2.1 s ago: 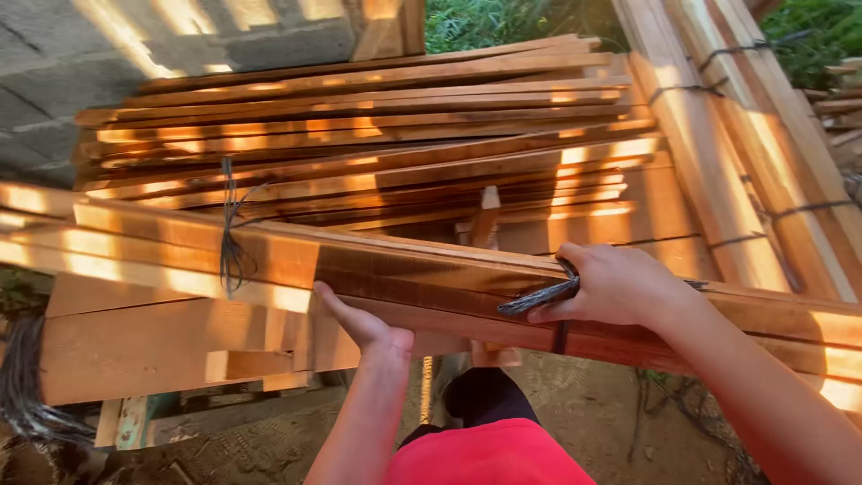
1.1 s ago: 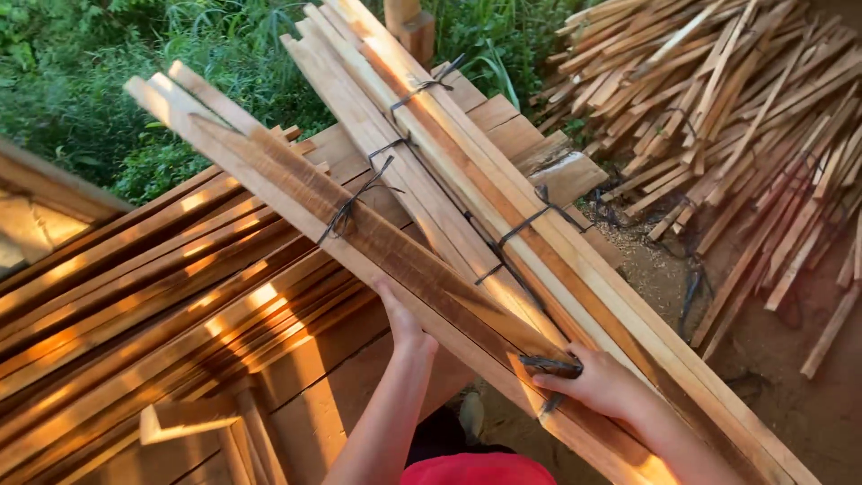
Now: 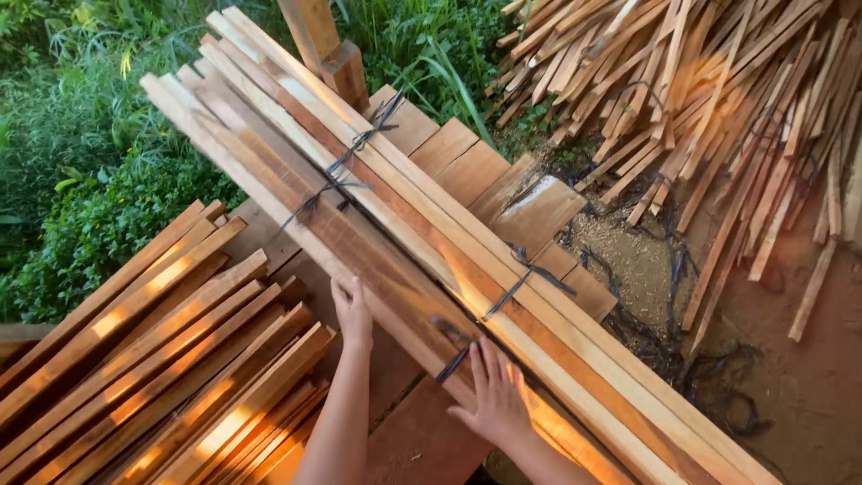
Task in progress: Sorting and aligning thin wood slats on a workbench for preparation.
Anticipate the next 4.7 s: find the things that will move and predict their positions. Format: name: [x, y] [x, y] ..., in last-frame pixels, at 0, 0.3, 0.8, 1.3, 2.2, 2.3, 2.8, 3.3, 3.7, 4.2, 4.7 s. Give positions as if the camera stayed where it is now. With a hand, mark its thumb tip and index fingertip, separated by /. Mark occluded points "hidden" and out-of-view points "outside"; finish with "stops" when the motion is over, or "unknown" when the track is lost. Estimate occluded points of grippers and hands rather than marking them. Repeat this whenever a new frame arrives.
tied bundle of wood slats: [391, 299] [389, 295] [393, 290] [393, 295] [388, 297] [386, 287] [388, 298] [373, 270] [390, 271] [377, 276] [377, 281]
left hand: [355, 281]/[336, 282] [353, 284]/[356, 286] [358, 282]/[351, 285] [362, 284]/[351, 290] [448, 357]/[432, 369] [446, 354]/[428, 368] [369, 295]/[362, 316] [371, 267]/[361, 280] [384, 265]/[352, 280] [491, 381]/[447, 337] [407, 398]/[383, 370]
right hand: [445, 408]/[477, 344] [454, 400]/[481, 339] [455, 397]/[474, 348] [450, 399]/[476, 344] [510, 294]/[516, 297] [512, 295]/[524, 302] [478, 246]/[485, 239] [435, 232]/[452, 240] [424, 239]/[453, 206] [500, 377]/[526, 333] [466, 385]/[484, 345]

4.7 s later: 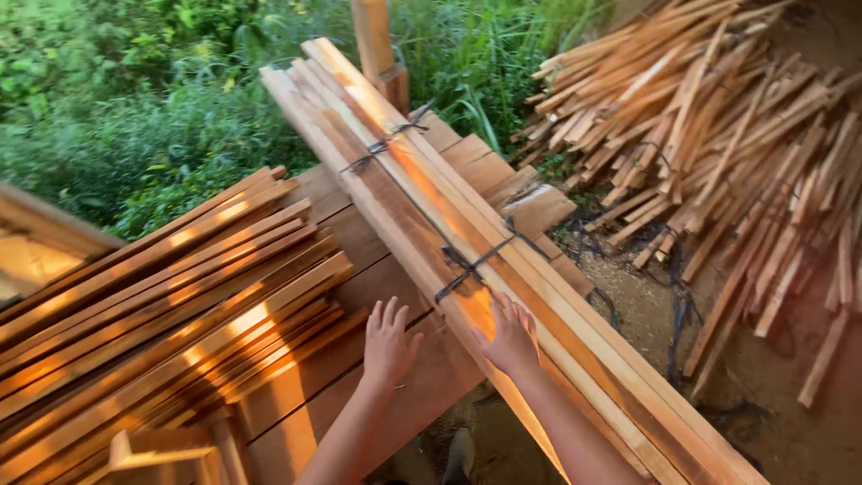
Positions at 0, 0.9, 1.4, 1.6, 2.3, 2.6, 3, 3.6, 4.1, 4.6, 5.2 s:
thin wood slat with bark edge: hidden [141, 436] [141, 436] [141, 436] [141, 436] [141, 436] [141, 436] [141, 449] [165, 445] [107, 479] outside
left hand: [420, 338]/[405, 310] outside outside outside outside outside outside outside outside outside outside
right hand: [472, 328]/[491, 304] outside/[144, 481] outside/[119, 470] outside/[125, 471] outside/[130, 465] outside/[140, 464] outside [112, 481]/[129, 436] [160, 459]/[147, 430] outside/[101, 470] outside

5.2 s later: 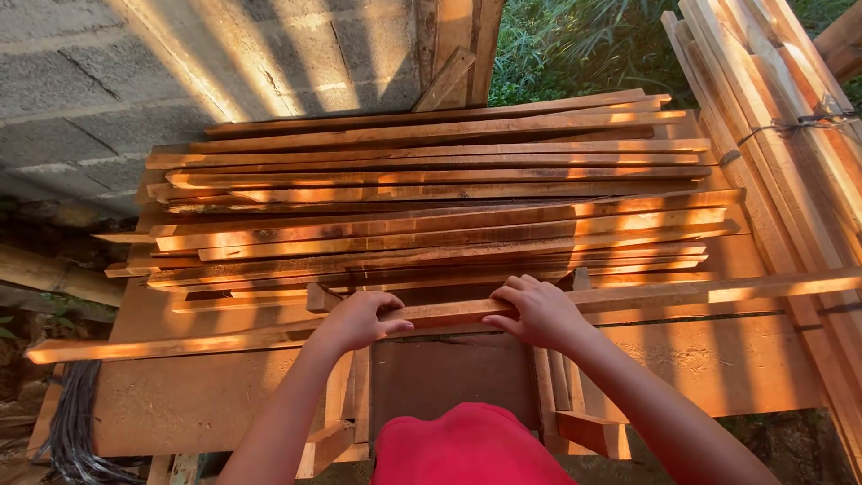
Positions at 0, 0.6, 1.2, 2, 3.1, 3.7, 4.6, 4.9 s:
thin wood slat with bark edge: [451, 313] [454, 314] [429, 330] [445, 362] [456, 401] stops
left hand: [409, 329]/[404, 312] [410, 329]/[409, 306] [419, 342]/[417, 331] [427, 366]/[416, 353] [422, 411]/[418, 392] [419, 410]/[416, 392] [424, 394]/[412, 392] [422, 294]/[416, 277]
right hand: [488, 319]/[496, 299] [489, 323]/[490, 298] [483, 335]/[479, 320] [457, 359]/[467, 353] [456, 407]/[487, 406] [458, 408]/[489, 406] [461, 375]/[477, 374] [454, 290]/[469, 266]

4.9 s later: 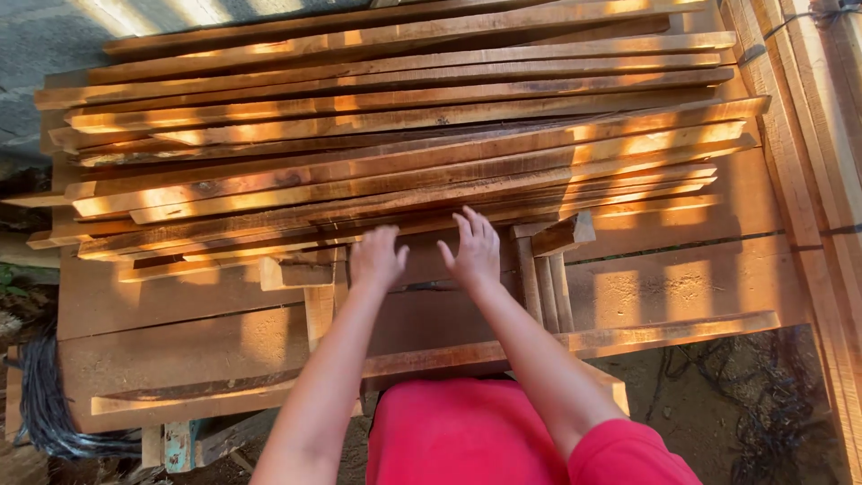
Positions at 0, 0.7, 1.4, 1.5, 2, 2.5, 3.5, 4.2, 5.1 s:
thin wood slat: [415, 199] [414, 209] [420, 242] [425, 260] [430, 291] [436, 287] [453, 350] [457, 330] [456, 348]
left hand: [405, 250]/[396, 231] [381, 226]/[378, 208] [372, 260]/[371, 228] [375, 279]/[374, 248] [387, 310]/[386, 277] [399, 302]/[399, 290] [423, 373]/[409, 342] [420, 366]/[410, 320] [426, 373]/[405, 341]
right hand: [441, 244]/[456, 216] [464, 216]/[464, 189] [480, 250]/[479, 214] [486, 271]/[484, 237] [488, 296]/[485, 264] [475, 296]/[470, 277] [455, 348]/[460, 338] [453, 342]/[462, 324] [447, 357]/[475, 345]

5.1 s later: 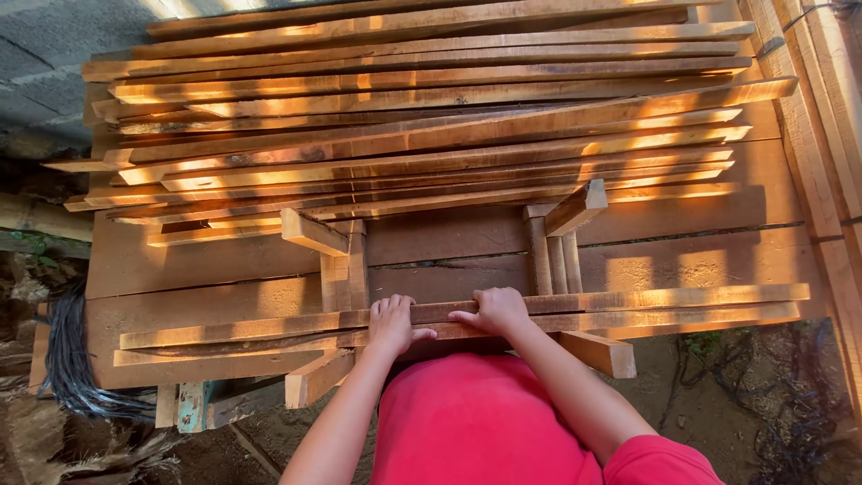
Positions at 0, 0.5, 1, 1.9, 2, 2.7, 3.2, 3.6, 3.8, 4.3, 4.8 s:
thin reddish wood slat: [458, 133] [458, 133] [458, 133] [458, 133] [458, 133] [466, 139] [455, 223] [456, 235] [469, 241] [465, 252] [465, 269]
left hand: [432, 335]/[413, 306] [430, 330]/[410, 306] [433, 333]/[409, 308] [425, 185]/[413, 153] [419, 168]/[403, 131] [391, 152]/[388, 128] [405, 237]/[399, 217] [410, 251]/[408, 230] [415, 257]/[414, 237] [416, 265]/[415, 250] [432, 308]/[411, 260]
right hand: [453, 317]/[481, 309] [450, 316]/[476, 311] [451, 316]/[478, 309] [454, 180]/[467, 152] [453, 157]/[468, 126] [467, 148]/[474, 118] [484, 231]/[491, 211] [480, 244]/[480, 218] [480, 250]/[481, 228] [475, 257]/[477, 239] [467, 260]/[472, 257]

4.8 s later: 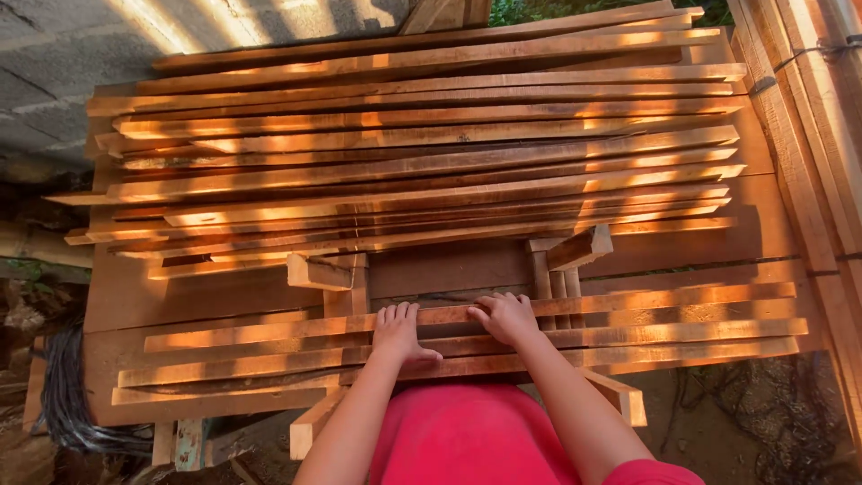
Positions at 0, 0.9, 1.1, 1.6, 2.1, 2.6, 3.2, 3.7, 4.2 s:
thin wood slat with bark edge: [458, 366] [460, 368] [464, 367] [463, 368] [462, 368] [462, 331] [455, 324] [464, 328] [464, 328]
thin wood slat: [462, 346] [462, 346] [462, 346] [462, 346] [465, 350] [465, 313] stops
thin reddish wood slat: [469, 314] [475, 331] [480, 331] [477, 330] [475, 330] [478, 295] [479, 296] [468, 360] [482, 350]
left hand: [437, 358]/[415, 306] [439, 381]/[437, 346] [438, 380]/[436, 345] [439, 380]/[435, 344] [434, 381]/[434, 342] [436, 344]/[433, 309] [441, 324]/[422, 293] [443, 371]/[436, 356] [441, 368]/[439, 344]
right hand: [471, 309]/[476, 303] [450, 339]/[470, 331] [448, 340]/[469, 335] [447, 346]/[469, 333] [446, 346]/[469, 335] [447, 299]/[467, 297] [454, 311]/[466, 290] [471, 373]/[480, 354] [476, 364]/[484, 344]

